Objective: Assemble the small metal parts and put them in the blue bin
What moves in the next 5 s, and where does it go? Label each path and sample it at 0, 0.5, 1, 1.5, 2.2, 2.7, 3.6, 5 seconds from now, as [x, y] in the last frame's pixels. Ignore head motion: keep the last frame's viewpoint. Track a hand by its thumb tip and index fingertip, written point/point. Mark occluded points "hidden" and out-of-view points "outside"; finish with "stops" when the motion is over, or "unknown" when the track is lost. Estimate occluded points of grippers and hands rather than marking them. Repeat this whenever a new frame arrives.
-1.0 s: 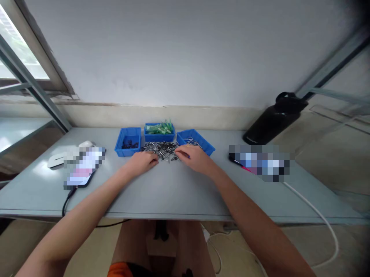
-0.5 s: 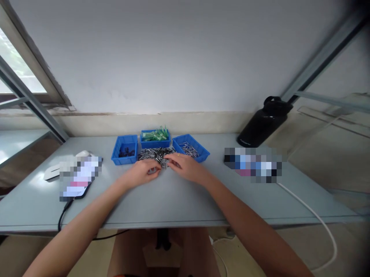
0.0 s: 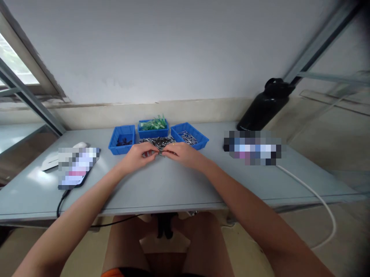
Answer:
left hand: [156, 152]/[159, 153] [159, 153]/[161, 152] [159, 153]/[164, 152] [160, 155]/[161, 155] [162, 156]/[162, 155] [160, 161]/[155, 163] [156, 153]/[159, 152] [146, 146]/[149, 142]

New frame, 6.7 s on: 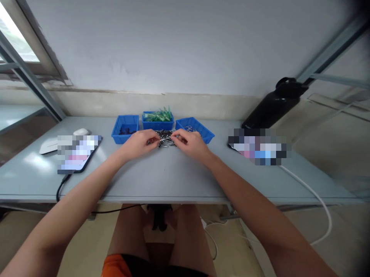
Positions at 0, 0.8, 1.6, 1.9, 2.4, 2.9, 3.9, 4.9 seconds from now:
left hand: [157, 142]/[159, 143] [155, 143]/[157, 144] [160, 141]/[162, 142] [161, 142]/[163, 143] [158, 143]/[160, 144] [160, 141]/[161, 142] [165, 142]/[165, 144] [161, 141]/[160, 141]
right hand: [172, 138]/[171, 140] [172, 140]/[170, 142] [168, 146]/[166, 148] [169, 146]/[167, 147] [172, 139]/[171, 141] [173, 138]/[172, 139] [166, 145]/[165, 147] [171, 138]/[171, 141]

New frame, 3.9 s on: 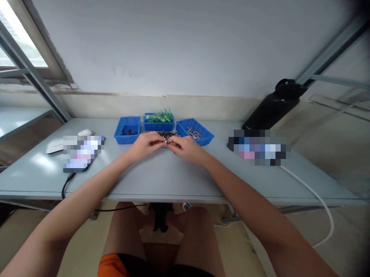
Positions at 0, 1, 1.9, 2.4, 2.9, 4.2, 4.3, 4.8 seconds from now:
right hand: [167, 146]/[166, 147] [172, 139]/[172, 141] [172, 142]/[170, 143] [172, 140]/[171, 141] [170, 146]/[168, 147] [171, 140]/[169, 141] [171, 140]/[170, 141] [171, 143]/[169, 144]

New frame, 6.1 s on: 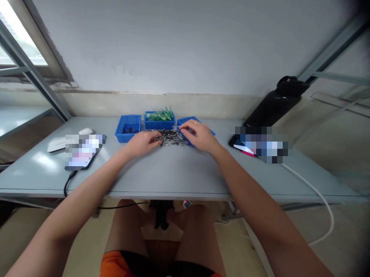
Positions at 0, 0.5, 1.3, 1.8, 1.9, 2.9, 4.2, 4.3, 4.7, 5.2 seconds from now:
right hand: [182, 130]/[179, 132] [183, 131]/[179, 128] [163, 138]/[158, 140] [168, 139]/[165, 140] [168, 139]/[166, 139] [164, 140]/[166, 148] [164, 143]/[163, 145] [164, 143]/[163, 144] [165, 140]/[164, 140] [168, 138]/[168, 140]

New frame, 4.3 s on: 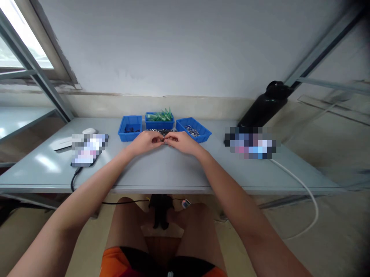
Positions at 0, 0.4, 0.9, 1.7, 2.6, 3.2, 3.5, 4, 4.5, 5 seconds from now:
left hand: [163, 143]/[162, 142] [162, 141]/[163, 142] [159, 137]/[162, 137] [160, 135]/[162, 135] [162, 136]/[163, 136] [163, 140]/[163, 139] [162, 141]/[162, 141] [162, 140]/[163, 139] [162, 142]/[161, 143] [160, 137]/[161, 136]

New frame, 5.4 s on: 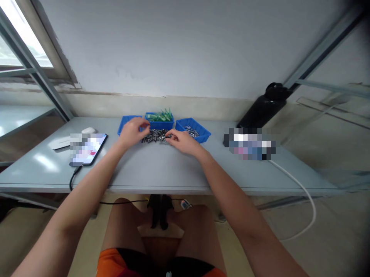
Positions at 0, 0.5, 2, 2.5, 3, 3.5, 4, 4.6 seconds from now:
left hand: [148, 127]/[149, 127] [151, 131]/[153, 129] [158, 135]/[159, 136] [161, 133]/[163, 133] [163, 135]/[164, 136] [162, 136]/[162, 136] [164, 137]/[163, 138] [162, 138]/[160, 138]
right hand: [167, 139]/[165, 138] [172, 145]/[169, 145] [168, 137]/[168, 139] [168, 134]/[167, 137] [166, 137]/[165, 139] [164, 137]/[163, 139] stops

